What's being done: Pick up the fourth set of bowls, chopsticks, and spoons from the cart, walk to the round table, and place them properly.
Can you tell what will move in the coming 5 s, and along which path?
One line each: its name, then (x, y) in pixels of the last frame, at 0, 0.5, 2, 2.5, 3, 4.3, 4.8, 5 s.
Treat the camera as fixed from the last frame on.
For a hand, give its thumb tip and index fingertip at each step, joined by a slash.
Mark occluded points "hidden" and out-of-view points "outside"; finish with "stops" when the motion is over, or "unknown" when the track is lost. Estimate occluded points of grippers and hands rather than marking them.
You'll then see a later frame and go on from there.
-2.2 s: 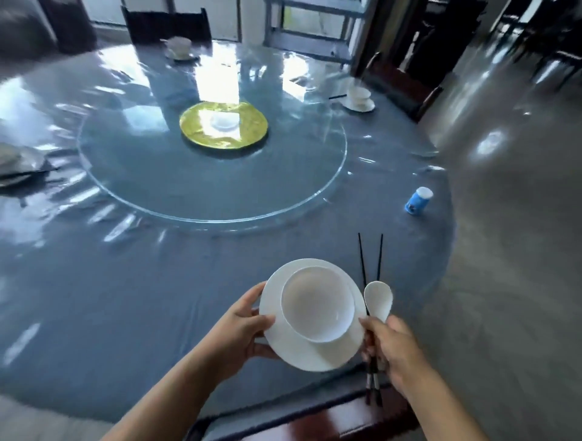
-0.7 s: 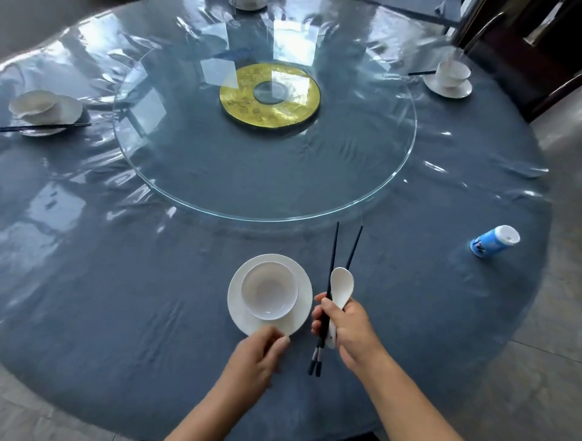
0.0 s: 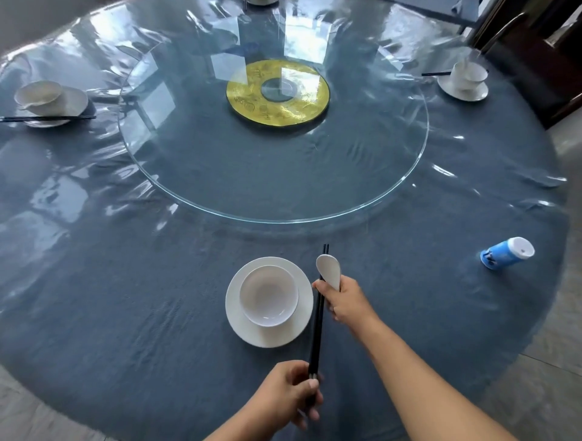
white spoon: (329, 272) (303, 247) (321, 243) (281, 286) (266, 297) (278, 294) (279, 295) (282, 298)
pair of black chopsticks: (319, 318) (296, 311) (295, 307) (295, 307) (295, 307) (289, 305) (288, 305) (278, 309)
left hand: (315, 378)/(321, 381) (293, 368)/(297, 364) (278, 365)/(273, 374) (242, 292)/(240, 278) (247, 298)/(253, 282) (230, 304)/(233, 289) (232, 309)/(238, 291) (226, 309)/(227, 307)
right hand: (317, 283)/(322, 293) (296, 263)/(302, 268) (322, 267)/(319, 265) (299, 289)/(310, 297) (280, 297)/(299, 287) (310, 299)/(316, 308) (309, 304)/(313, 311) (317, 310)/(318, 321)

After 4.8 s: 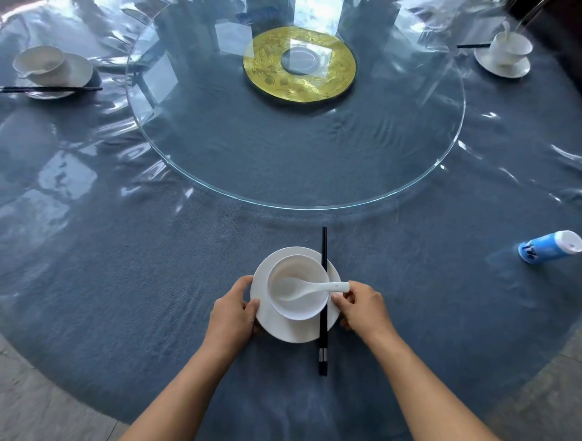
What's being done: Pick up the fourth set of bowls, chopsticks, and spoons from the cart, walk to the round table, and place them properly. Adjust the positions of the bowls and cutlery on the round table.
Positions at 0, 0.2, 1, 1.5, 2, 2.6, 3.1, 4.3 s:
pair of black chopsticks: (324, 302) (225, 167) stops
white bowl: (41, 65) (41, 65) (41, 65) (41, 65) (41, 65) (41, 65) (41, 65) (54, 74)
white spoon: (33, 72) (33, 72) (33, 72) (33, 72) (33, 72) (33, 72) (33, 72) (46, 68)
left hand: (255, 300)/(261, 281) (250, 300)/(250, 298) outside outside outside outside outside (57, 62)/(77, 66)
right hand: (336, 297)/(341, 303) (346, 303)/(347, 315) outside/(44, 421) outside outside outside outside (45, 77)/(49, 83)

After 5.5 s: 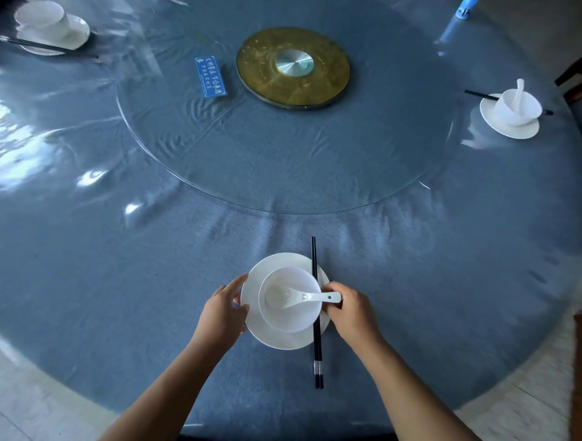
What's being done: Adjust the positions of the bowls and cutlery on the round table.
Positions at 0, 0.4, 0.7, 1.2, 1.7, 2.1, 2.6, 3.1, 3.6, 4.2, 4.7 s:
pair of black chopsticks: (316, 313) (316, 313) (317, 313) (311, 261) stops
white spoon: (32, 25) (32, 25) (32, 25) (32, 25) (32, 25) (32, 25) (32, 25) (32, 25) (32, 25) (32, 25) (47, 25)
left hand: (240, 305)/(250, 273) (238, 308)/(248, 274) (237, 308)/(252, 274) (201, 330)/(204, 314) outside outside outside outside outside outside (57, 14)/(80, 21)
right hand: (326, 303)/(321, 301) (335, 302)/(343, 312) (337, 307)/(345, 315) (371, 296)/(366, 304) (47, 417)/(65, 384) outside outside outside outside outside/(28, 3) (36, 33)/(42, 41)

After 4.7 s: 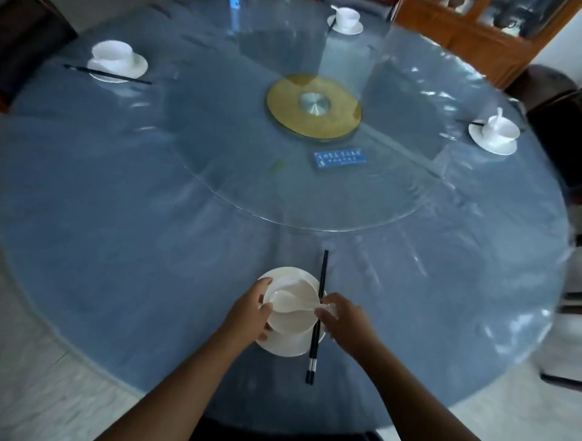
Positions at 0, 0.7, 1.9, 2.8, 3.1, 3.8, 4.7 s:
pair of black chopsticks: (318, 317) (318, 317) (313, 315) (311, 317) (311, 319) (326, 297) (326, 297)
left hand: (267, 304)/(270, 278) (267, 301)/(271, 278) (245, 309)/(252, 289) (249, 313)/(252, 286) (249, 310)/(255, 283) (231, 304)/(231, 305) outside
right hand: (317, 312)/(322, 308) (319, 301)/(312, 309) (321, 311)/(317, 310) (328, 310)/(334, 320) (328, 310)/(335, 321) (353, 277)/(355, 290) outside

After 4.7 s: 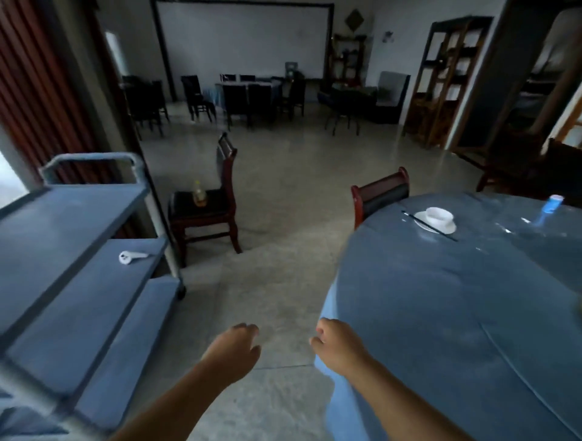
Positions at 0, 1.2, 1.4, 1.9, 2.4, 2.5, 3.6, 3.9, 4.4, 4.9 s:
left hand: (260, 341)/(259, 328) (301, 171)/(301, 170) (324, 162)/(325, 161) (394, 161)/(398, 164) (434, 189)/(438, 193) (439, 196)/(443, 198) (444, 211)/(450, 217) (443, 215)/(445, 217) (438, 218)/(446, 221) (439, 217)/(447, 220)
right hand: (311, 336)/(319, 336) (322, 173)/(328, 176) (343, 164)/(348, 167) (403, 174)/(408, 178) (432, 201)/(433, 206) (435, 207)/(435, 213) (436, 220)/(434, 220) (424, 227)/(422, 223) (424, 226)/(423, 224) (424, 229)/(421, 228)

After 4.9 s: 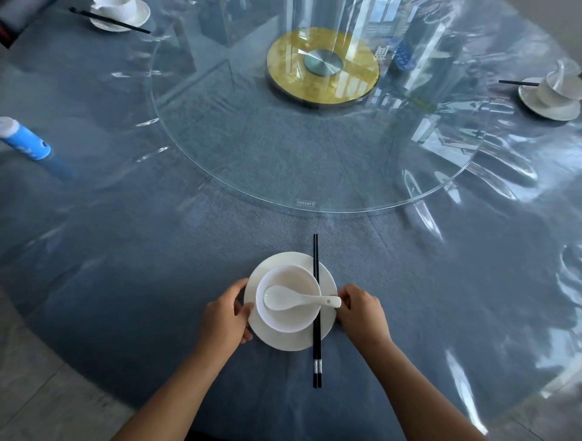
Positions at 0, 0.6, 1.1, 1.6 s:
left hand: (246, 304)/(253, 282) (246, 309)/(257, 287) (251, 308)/(259, 285) (268, 304)/(274, 281)
right hand: (337, 300)/(341, 308) (344, 303)/(350, 312) (345, 307)/(345, 317) (329, 302)/(326, 303)

